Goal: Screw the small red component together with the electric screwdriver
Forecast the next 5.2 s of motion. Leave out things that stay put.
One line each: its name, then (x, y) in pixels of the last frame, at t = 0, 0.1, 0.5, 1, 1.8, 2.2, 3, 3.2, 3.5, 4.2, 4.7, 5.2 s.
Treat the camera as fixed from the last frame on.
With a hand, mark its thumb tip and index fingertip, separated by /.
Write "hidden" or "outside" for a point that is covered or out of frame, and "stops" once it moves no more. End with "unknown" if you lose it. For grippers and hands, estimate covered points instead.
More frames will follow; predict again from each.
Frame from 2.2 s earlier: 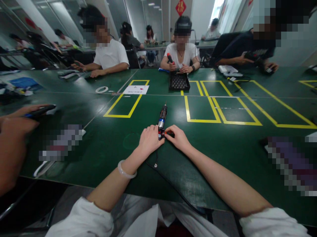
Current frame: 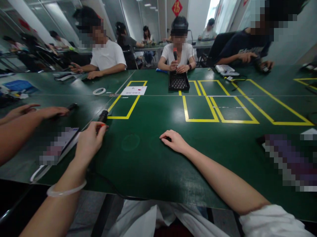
black and blue electric screwdriver: (100, 122) (100, 122) (100, 122) (100, 122) (100, 122) (100, 122) (100, 122) (100, 122) (100, 126) (117, 125) (160, 121) (163, 123)
small red component: (105, 127) (128, 129) (164, 133) stops
left hand: (108, 128)/(106, 127) (127, 127)/(127, 125) (163, 133)/(164, 128) (162, 134)/(162, 132) (162, 133)/(162, 131) (164, 136)/(164, 133) (159, 130)/(160, 128) (148, 125)/(149, 121) (107, 131)/(99, 125) (123, 138)/(116, 130) (158, 138)/(157, 126) (162, 139)/(160, 126)
right hand: (163, 140)/(160, 140) (163, 140)/(161, 140) (165, 138)/(162, 130) (165, 136)/(164, 133) (164, 135)/(164, 134) (166, 132)/(166, 134) (165, 135)/(165, 133) stops

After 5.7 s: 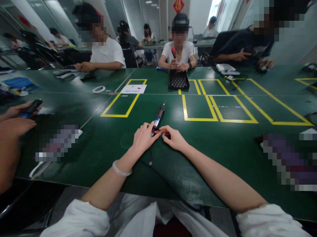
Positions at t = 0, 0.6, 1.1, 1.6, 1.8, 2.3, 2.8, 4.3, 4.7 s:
black and blue electric screwdriver: (158, 120) (127, 124) (92, 126) stops
small red component: (158, 132) (123, 137) (92, 137) (129, 131) (146, 128) (159, 134) stops
left hand: (160, 134)/(155, 123) (127, 137)/(122, 127) (97, 138)/(89, 130) unknown
right hand: (164, 137)/(159, 131) (162, 138)/(159, 136) (162, 139)/(159, 137) (161, 139)/(159, 138) (162, 138)/(159, 136) (161, 136)/(160, 134) stops

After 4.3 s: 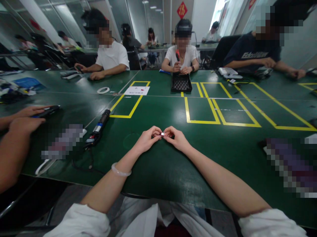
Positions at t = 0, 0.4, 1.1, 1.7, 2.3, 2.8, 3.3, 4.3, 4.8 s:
black and blue electric screwdriver: (99, 126) (99, 126) (100, 126) (130, 123) (164, 122) (163, 123) (163, 123) (108, 128) (94, 129)
small red component: (162, 134) (163, 134) (162, 134) (161, 136) (165, 134) (164, 135) (163, 134) (105, 141) (91, 141)
left hand: (161, 137)/(162, 134) (161, 136)/(162, 133) (100, 140)/(95, 132) (134, 137)/(128, 127) (164, 138)/(162, 127) (163, 138)/(161, 128) (165, 138)/(161, 127) (108, 142)/(102, 133) (95, 141)/(89, 140)

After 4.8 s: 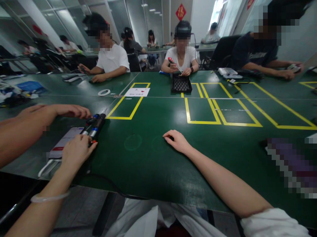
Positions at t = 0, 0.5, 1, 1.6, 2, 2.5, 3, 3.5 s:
small red component: (93, 142) (135, 125) (164, 131) (165, 132) stops
left hand: (97, 143)/(91, 141) (136, 127)/(137, 124) (164, 132)/(163, 130) (165, 134)/(165, 131) (165, 135)/(165, 133) stops

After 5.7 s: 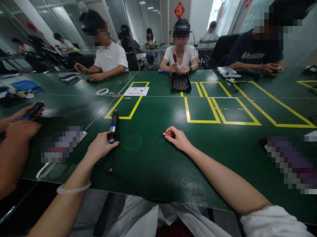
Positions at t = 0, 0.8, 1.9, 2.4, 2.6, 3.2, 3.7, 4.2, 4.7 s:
black and blue electric screwdriver: (114, 127) (164, 122) (154, 126) (106, 131) (97, 132) stops
small red component: (163, 135) (165, 133) (150, 140) (104, 143) (95, 143) (132, 131) (164, 134) stops
left hand: (118, 141)/(112, 134) (165, 139)/(161, 128) (152, 141)/(149, 129) (107, 145)/(99, 136) (98, 144)/(91, 137) (131, 131)/(130, 130) (164, 134)/(167, 126) (164, 138)/(165, 129) (163, 136)/(164, 130)
right hand: (166, 137)/(166, 135) (168, 136)/(167, 134) (164, 143)/(160, 137) (164, 142)/(162, 140) (164, 142)/(161, 139) (164, 142)/(161, 139) (166, 138)/(163, 133) stops

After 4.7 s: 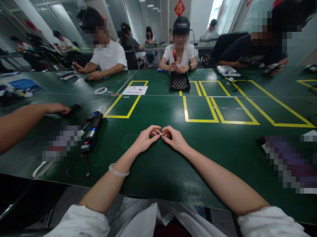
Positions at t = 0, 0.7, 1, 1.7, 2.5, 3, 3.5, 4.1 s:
left hand: (160, 136)/(161, 129) (160, 136)/(162, 130) (161, 138)/(161, 133) stops

